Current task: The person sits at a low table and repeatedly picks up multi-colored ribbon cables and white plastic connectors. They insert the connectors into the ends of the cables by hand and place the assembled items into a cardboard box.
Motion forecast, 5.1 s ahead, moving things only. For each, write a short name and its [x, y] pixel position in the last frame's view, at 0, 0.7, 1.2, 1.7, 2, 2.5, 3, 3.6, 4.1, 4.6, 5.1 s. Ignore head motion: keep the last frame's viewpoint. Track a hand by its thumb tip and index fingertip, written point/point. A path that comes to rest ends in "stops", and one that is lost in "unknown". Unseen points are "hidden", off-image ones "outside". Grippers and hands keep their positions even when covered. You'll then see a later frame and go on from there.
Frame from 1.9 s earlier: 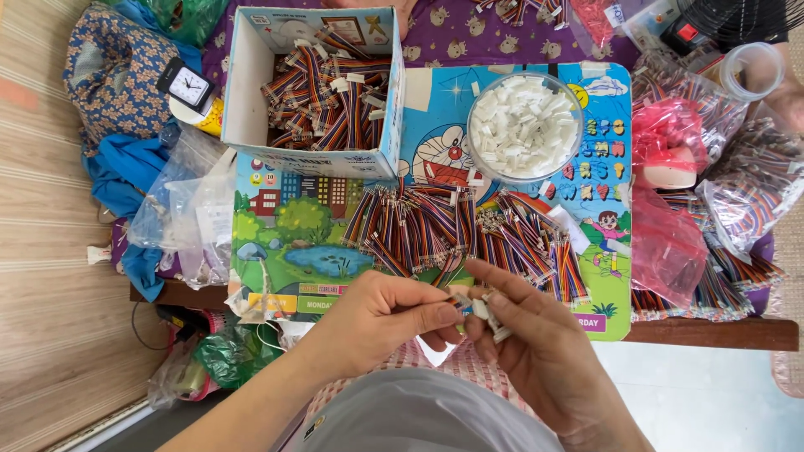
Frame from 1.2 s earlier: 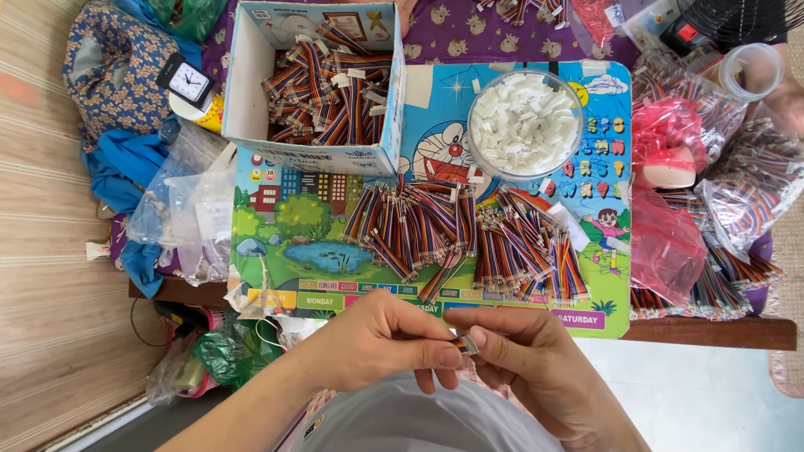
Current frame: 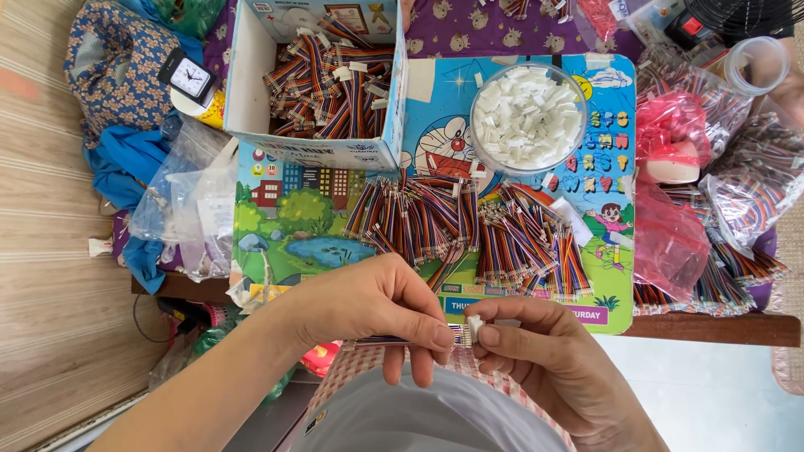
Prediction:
multi-colored ribbon cable: [408, 336] [415, 339] [415, 330] [416, 320] [409, 321] [406, 321] [409, 310] hidden hidden hidden hidden
multi-colored ribbon cable: [445, 269] [445, 269] [445, 269] [445, 269] [445, 269] [445, 269] [445, 269] [445, 269] [451, 270] [456, 285] [456, 299]
white plastic connector: [474, 329] [469, 338] [465, 329] [466, 321] [458, 323] [454, 324] [458, 316] hidden hidden hidden hidden
left hand: [452, 340]/[444, 361] [451, 350]/[439, 362] [448, 340]/[434, 355] [448, 329]/[425, 353] [442, 326]/[418, 356] [444, 325]/[397, 341] [448, 316]/[413, 332] [371, 98]/[366, 40] [451, 283]/[442, 294] [472, 309]/[476, 308] [472, 278]/[490, 289]
right hand: [486, 336]/[472, 311] [481, 344]/[470, 321] [465, 336]/[460, 318] [465, 331]/[465, 314] [454, 330]/[453, 316] [451, 332]/[450, 317] [459, 325]/[457, 309] [534, 272]/[512, 268] [485, 310]/[475, 295] [450, 326]/[449, 346] [449, 347]/[451, 374]

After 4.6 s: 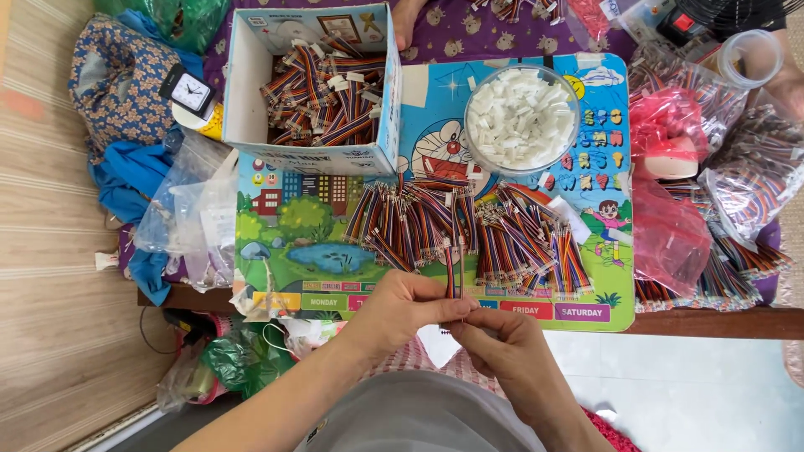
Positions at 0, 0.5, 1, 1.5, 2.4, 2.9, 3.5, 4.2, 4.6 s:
multi-colored ribbon cable: [454, 284] [452, 297] [453, 348] [453, 329] [438, 331] [423, 333] [396, 297] [431, 338] [419, 346]
white plastic connector: hidden hidden hidden hidden [493, 315] [473, 295] hidden hidden [467, 349]
left hand: [471, 307]/[475, 306] [468, 275]/[487, 286] [492, 325]/[496, 343] [487, 314]/[496, 320] [468, 328]/[466, 351] [453, 334]/[457, 351] [424, 291]/[434, 300] [461, 348]/[460, 364] [453, 355]/[460, 366]
right hand: [450, 325]/[449, 345] [449, 346]/[452, 372] [493, 289]/[487, 290] [506, 279]/[527, 337] [500, 293]/[482, 278] [491, 307]/[486, 293] [503, 291]/[492, 289] [467, 307]/[464, 316] [462, 342]/[444, 333]

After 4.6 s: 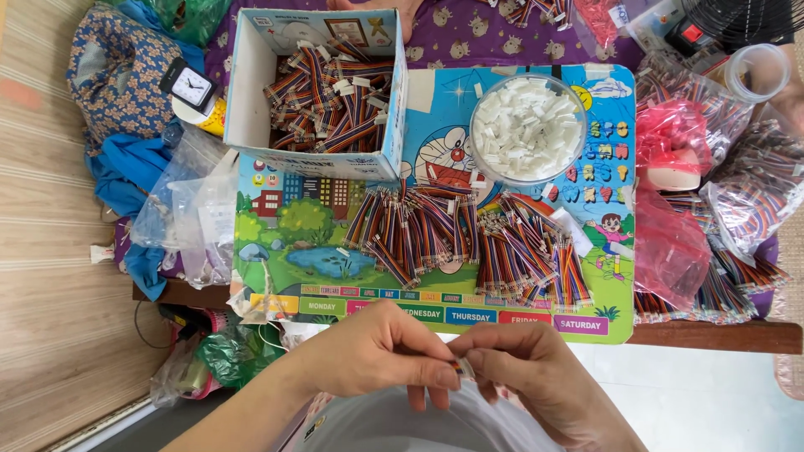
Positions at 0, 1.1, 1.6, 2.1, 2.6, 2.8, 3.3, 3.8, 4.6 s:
multi-colored ribbon cable: [421, 367] [408, 374] [410, 374] [412, 367] [412, 351] [415, 339] [407, 331] hidden hidden
white plastic connector: [467, 368] [465, 367] [464, 366] [461, 363] [460, 347] [462, 339] [454, 336] hidden hidden
left hand: [455, 380]/[462, 389] [449, 379]/[439, 396] [451, 385]/[437, 397] [449, 384]/[433, 394] [451, 366]/[434, 387] [441, 354]/[413, 381] [441, 341]/[416, 366] [374, 184]/[390, 185] [365, 278]/[393, 265]
right hand: [463, 361]/[444, 350] [475, 378]/[455, 349] [472, 375]/[458, 350] [465, 370]/[457, 350] [459, 357]/[455, 339] [461, 351]/[459, 331] [453, 344]/[450, 326] [487, 303]/[471, 283] [453, 304]/[438, 296]

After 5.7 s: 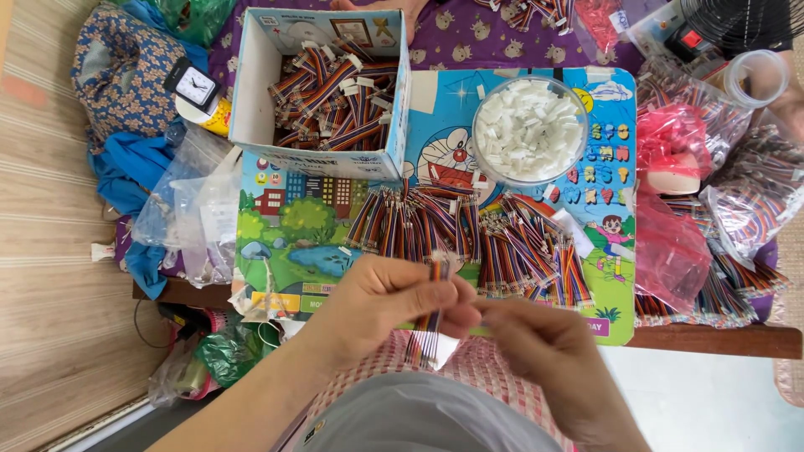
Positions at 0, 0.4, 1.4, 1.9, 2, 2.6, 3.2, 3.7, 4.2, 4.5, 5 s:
multi-colored ribbon cable: [430, 310] [447, 367] [443, 362] [421, 375] [420, 371] [418, 355] [416, 348] [417, 331] [416, 321] [420, 327] [431, 311]
white plastic connector: hidden hidden [481, 355] [475, 367] [476, 367] [469, 354] [469, 352] [465, 331] [463, 321] [467, 324] [480, 313]
left hand: [453, 295]/[471, 295] [483, 349]/[480, 373] [465, 370]/[470, 385] [457, 380]/[454, 398] [457, 376]/[452, 394] [453, 366]/[446, 375] [448, 358]/[444, 366] [450, 342]/[436, 358] [454, 342]/[448, 348] [450, 310]/[437, 340] [463, 309]/[455, 299]
right hand: [489, 322]/[470, 309] [491, 312]/[476, 338] [493, 353]/[461, 341] [483, 376]/[461, 348] [482, 376]/[463, 347] [479, 362]/[463, 339] [478, 359]/[460, 340] [463, 340]/[461, 329] [461, 334]/[457, 323] [467, 331]/[460, 316] [482, 321]/[477, 301]

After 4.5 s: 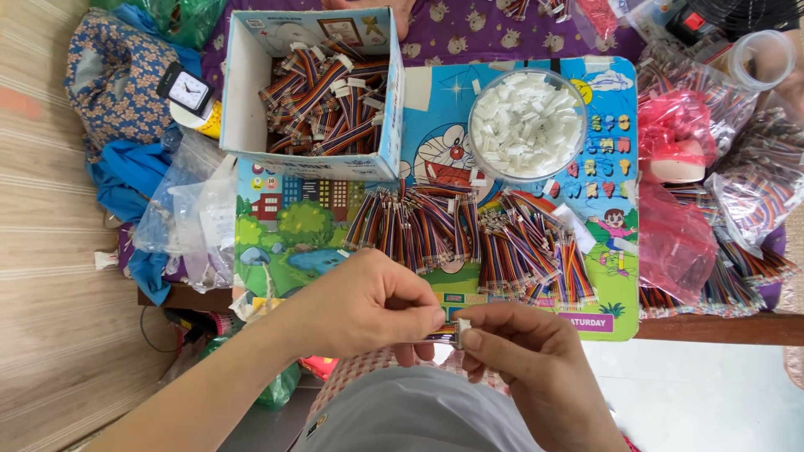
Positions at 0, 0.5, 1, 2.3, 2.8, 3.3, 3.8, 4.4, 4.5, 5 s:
multi-colored ribbon cable: [416, 335] [427, 320] [426, 318] [410, 334] hidden hidden hidden hidden hidden hidden
white plastic connector: [464, 331] [477, 321] [474, 320] [455, 338] hidden hidden hidden hidden hidden hidden
handful of white plastic connectors: hidden hidden hidden hidden hidden hidden hidden [596, 121] [593, 130] [546, 209]
pile of multi-colored ribbon cables: [415, 227] [415, 227] [415, 227] [415, 227] [415, 227] [415, 227] [416, 225] [445, 222] stops
left hand: [445, 319]/[432, 350] [457, 320]/[449, 310] [450, 309]/[438, 318] [446, 340]/[407, 370] [380, 141]/[380, 164] [330, 166]/[336, 149] [361, 232]/[347, 225] [451, 219]/[405, 219] [448, 221]/[414, 215] [453, 244]/[416, 192]
right hand: [464, 338]/[457, 322] [479, 327]/[474, 305] [475, 329]/[473, 307] [452, 348]/[451, 328] [497, 273]/[487, 254] [504, 148]/[526, 137] [511, 122]/[527, 132] [624, 93]/[606, 80] [607, 94]/[595, 86] [556, 174]/[545, 173]

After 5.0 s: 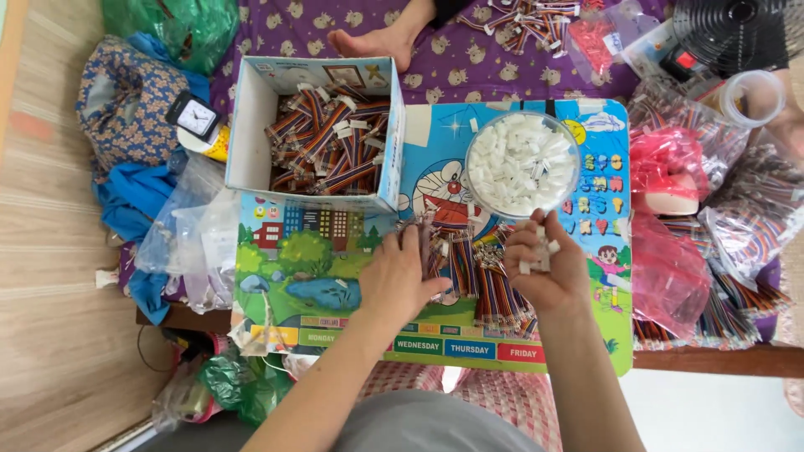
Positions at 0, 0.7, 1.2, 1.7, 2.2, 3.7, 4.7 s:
multi-colored ribbon cable: hidden [437, 262] [440, 266] [456, 308] [421, 291] [399, 365] [388, 379]
handful of white plastic connectors: [539, 251] [476, 311] [500, 323] [489, 343] hidden [466, 367] [465, 399]
pile of multi-colored ribbon cables: [442, 257] [423, 269] stops
left hand: [447, 283]/[412, 230] [424, 283]/[416, 277] [409, 261]/[405, 259] [402, 290]/[405, 294] [430, 318]/[422, 337] [427, 374]/[421, 389] [409, 396]/[414, 407]
right hand: [549, 217]/[538, 216] [463, 275]/[460, 278] [500, 286]/[482, 282] [470, 299]/[453, 301] [426, 328]/[415, 322] [467, 344]/[448, 326] [422, 383]/[410, 372]

